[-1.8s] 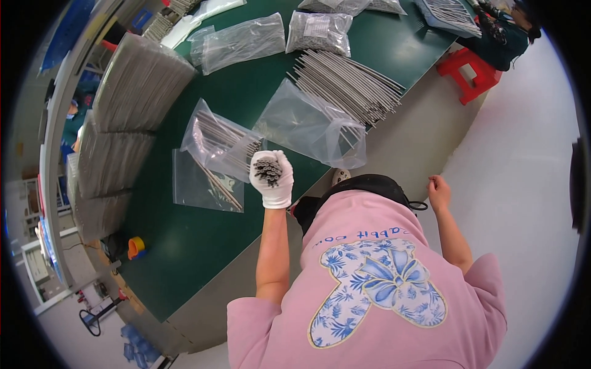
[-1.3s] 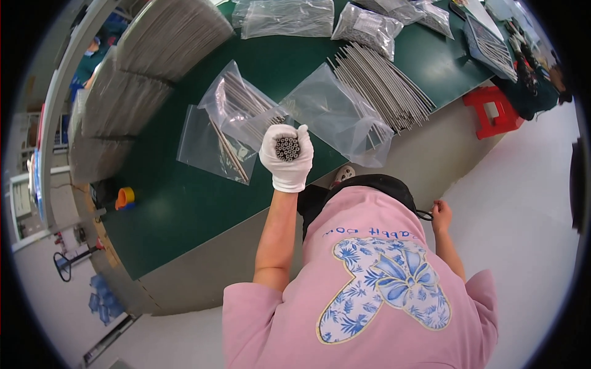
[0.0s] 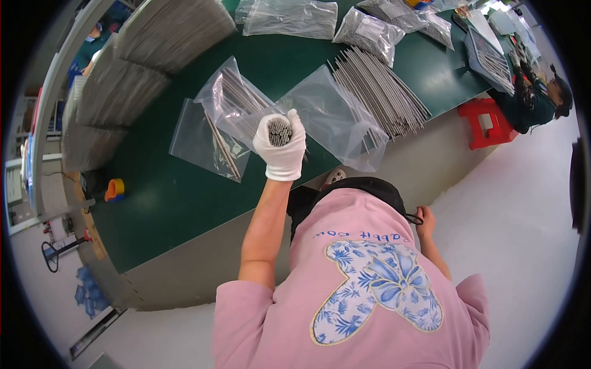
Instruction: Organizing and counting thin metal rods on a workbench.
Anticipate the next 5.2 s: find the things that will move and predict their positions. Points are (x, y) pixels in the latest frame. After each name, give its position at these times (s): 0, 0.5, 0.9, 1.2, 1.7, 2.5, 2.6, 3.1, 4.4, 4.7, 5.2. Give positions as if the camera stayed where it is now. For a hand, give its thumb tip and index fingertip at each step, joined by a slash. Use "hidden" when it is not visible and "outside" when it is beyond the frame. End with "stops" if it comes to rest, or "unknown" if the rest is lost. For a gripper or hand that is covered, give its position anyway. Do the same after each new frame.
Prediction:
bundle of thin metal rods: (281, 135) (275, 151) (258, 166) (277, 176) (283, 176) (250, 184) (251, 183) (253, 180) (255, 175) stops
small metal pin: hidden hidden hidden hidden hidden (307, 167) (311, 172) (250, 173) stops
left hand: (295, 114)/(288, 126) (271, 130)/(269, 138) (206, 162)/(212, 174) (243, 181)/(246, 190) (270, 153)/(279, 156) (271, 181)/(261, 179) (271, 180)/(261, 179) (271, 175)/(265, 166) stops
right hand: (419, 208)/(418, 208) (425, 181)/(420, 182) (278, 199)/(275, 185) (275, 173)/(274, 156) (255, 180)/(253, 174) (302, 170)/(293, 155) (298, 166)/(289, 152) (253, 171)/(245, 168) (256, 171)/(254, 171) (257, 176)/(253, 174) (256, 179)/(253, 176)

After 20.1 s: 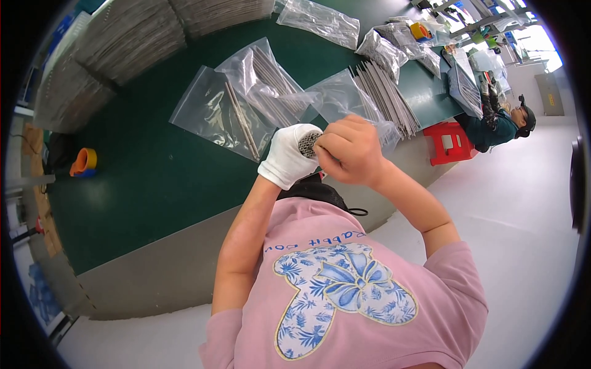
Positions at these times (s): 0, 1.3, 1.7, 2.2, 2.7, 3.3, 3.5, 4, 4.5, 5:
small metal pin: (319, 146) (319, 138) (319, 143) (316, 144) (322, 149) (326, 151) (322, 144) (327, 154) (333, 153) (377, 138)
right hand: (322, 147)/(325, 148) (318, 140)/(325, 142) (318, 145)/(323, 146) (315, 145)/(321, 148) (321, 149)/(328, 150) (323, 149)/(331, 153) (323, 146)/(330, 150) (324, 154)/(331, 156) (330, 154)/(335, 157) (361, 133)/(362, 138)

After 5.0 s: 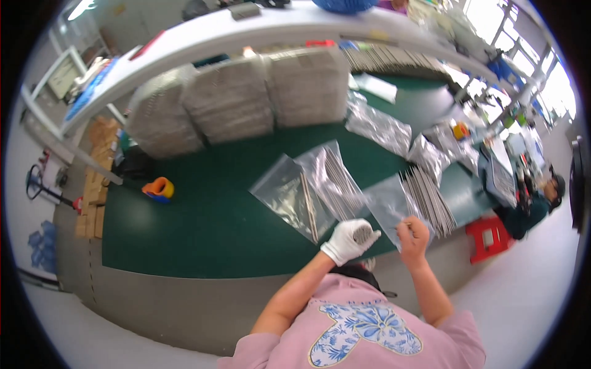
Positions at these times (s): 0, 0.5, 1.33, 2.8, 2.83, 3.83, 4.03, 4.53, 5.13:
bundle of thin metal rods: (362, 235) (335, 229) (339, 243) (370, 257) (366, 258) (385, 236) (378, 237) (351, 230) (375, 232)
left hand: (376, 234)/(369, 232) (340, 215)/(337, 218) (296, 227)/(300, 239) (345, 235)/(345, 241) (345, 235)/(346, 241) (386, 241)/(378, 217) (399, 247)/(387, 218) (359, 218)/(358, 217) (384, 226)/(383, 223)
right hand: (399, 226)/(399, 230) (387, 241)/(382, 243) (401, 233)/(394, 236) (377, 264)/(370, 232) (375, 264)/(366, 233) (368, 244)/(372, 233) (367, 241)/(372, 232) (358, 251)/(363, 220) (360, 246)/(364, 233)

